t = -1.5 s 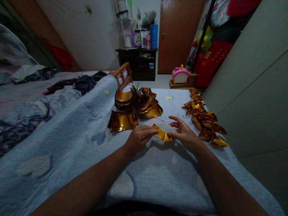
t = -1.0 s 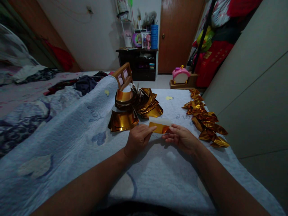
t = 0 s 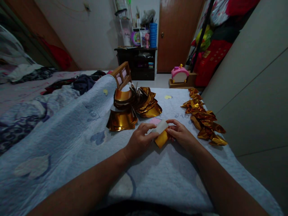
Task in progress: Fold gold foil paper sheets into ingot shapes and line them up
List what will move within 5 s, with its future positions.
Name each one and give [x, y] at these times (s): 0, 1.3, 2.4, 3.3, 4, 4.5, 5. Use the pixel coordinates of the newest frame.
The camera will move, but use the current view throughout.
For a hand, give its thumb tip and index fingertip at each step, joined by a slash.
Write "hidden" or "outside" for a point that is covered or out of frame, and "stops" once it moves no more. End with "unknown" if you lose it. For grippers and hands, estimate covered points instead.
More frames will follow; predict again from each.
gold foil paper sheet: [161, 134] [164, 141] [163, 138] stops
left hand: [153, 134]/[158, 134] [162, 147]/[163, 149] [163, 148]/[162, 145] [161, 148]/[159, 147] [159, 144]/[158, 146] stops
right hand: [165, 130]/[165, 124] [167, 133]/[165, 133] [166, 143]/[164, 144] [165, 144]/[163, 145] [164, 140]/[165, 144] stops

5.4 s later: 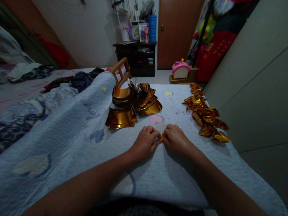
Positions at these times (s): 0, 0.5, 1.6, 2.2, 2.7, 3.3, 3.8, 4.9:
gold foil paper sheet: [161, 135] [160, 135] [163, 137] [164, 136] [163, 134] [162, 133] [161, 132] [160, 126]
left hand: [159, 141]/[161, 140] [161, 141]/[162, 140] [160, 142]/[163, 139] [163, 145]/[162, 139] [159, 140]/[157, 142] [163, 142]/[163, 142] [159, 137]/[157, 140] [166, 147]/[164, 140]
right hand: [163, 136]/[165, 140] [163, 137]/[163, 138] [166, 138]/[161, 136] [170, 139]/[166, 135] [173, 137]/[166, 135] [168, 131]/[163, 133] [164, 127]/[165, 129] [161, 132]/[164, 123]

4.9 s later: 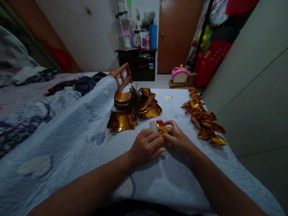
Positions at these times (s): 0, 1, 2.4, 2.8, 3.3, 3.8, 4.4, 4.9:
gold foil paper sheet: [160, 129] [159, 141] [158, 131] [157, 133] stops
left hand: [166, 149]/[163, 142] [158, 135]/[157, 132] [156, 131]/[156, 128] [157, 134]/[158, 131] [153, 138]/[154, 137] [153, 139]/[155, 140] [154, 139]/[154, 140] [155, 141]/[154, 139]
right hand: [161, 135]/[164, 126] [162, 136]/[164, 137] [165, 134]/[161, 126] [160, 140]/[154, 138] [156, 141]/[156, 144] [158, 138]/[157, 140] stops

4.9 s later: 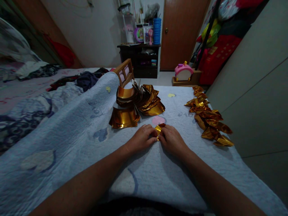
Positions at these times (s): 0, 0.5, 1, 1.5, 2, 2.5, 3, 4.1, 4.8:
left hand: [157, 140]/[157, 138] [157, 139]/[157, 138] [157, 139]/[157, 138] [158, 138]/[157, 138] [157, 139]/[156, 138] [156, 139]/[157, 138] [156, 140]/[156, 138] [158, 130]/[159, 128] [157, 126]/[154, 118]
right hand: [160, 135]/[160, 137] [160, 134]/[160, 137] [160, 135]/[159, 137] [160, 135]/[159, 136] [158, 137]/[159, 136] [161, 137]/[160, 132] [170, 136]/[167, 131] [167, 128]/[167, 123] [163, 135]/[164, 122]

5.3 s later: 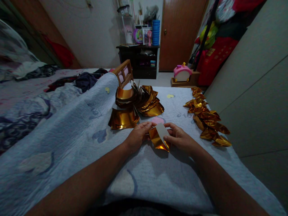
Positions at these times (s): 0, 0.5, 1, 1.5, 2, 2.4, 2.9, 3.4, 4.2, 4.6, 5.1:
gold foil paper sheet: [159, 137] [159, 139] [159, 141] [159, 142] stops
left hand: [154, 124]/[157, 127] [157, 134]/[153, 133] [156, 135]/[157, 137] [156, 135]/[158, 135] [156, 136]/[157, 136] [156, 137]/[158, 135] stops
right hand: [162, 137]/[161, 129] [162, 135]/[163, 133] [166, 132]/[163, 128] [164, 133]/[162, 132] [163, 134]/[160, 135] [161, 134]/[160, 137] [160, 134]/[159, 137] [162, 135]/[159, 137] [160, 135]/[158, 138] stops

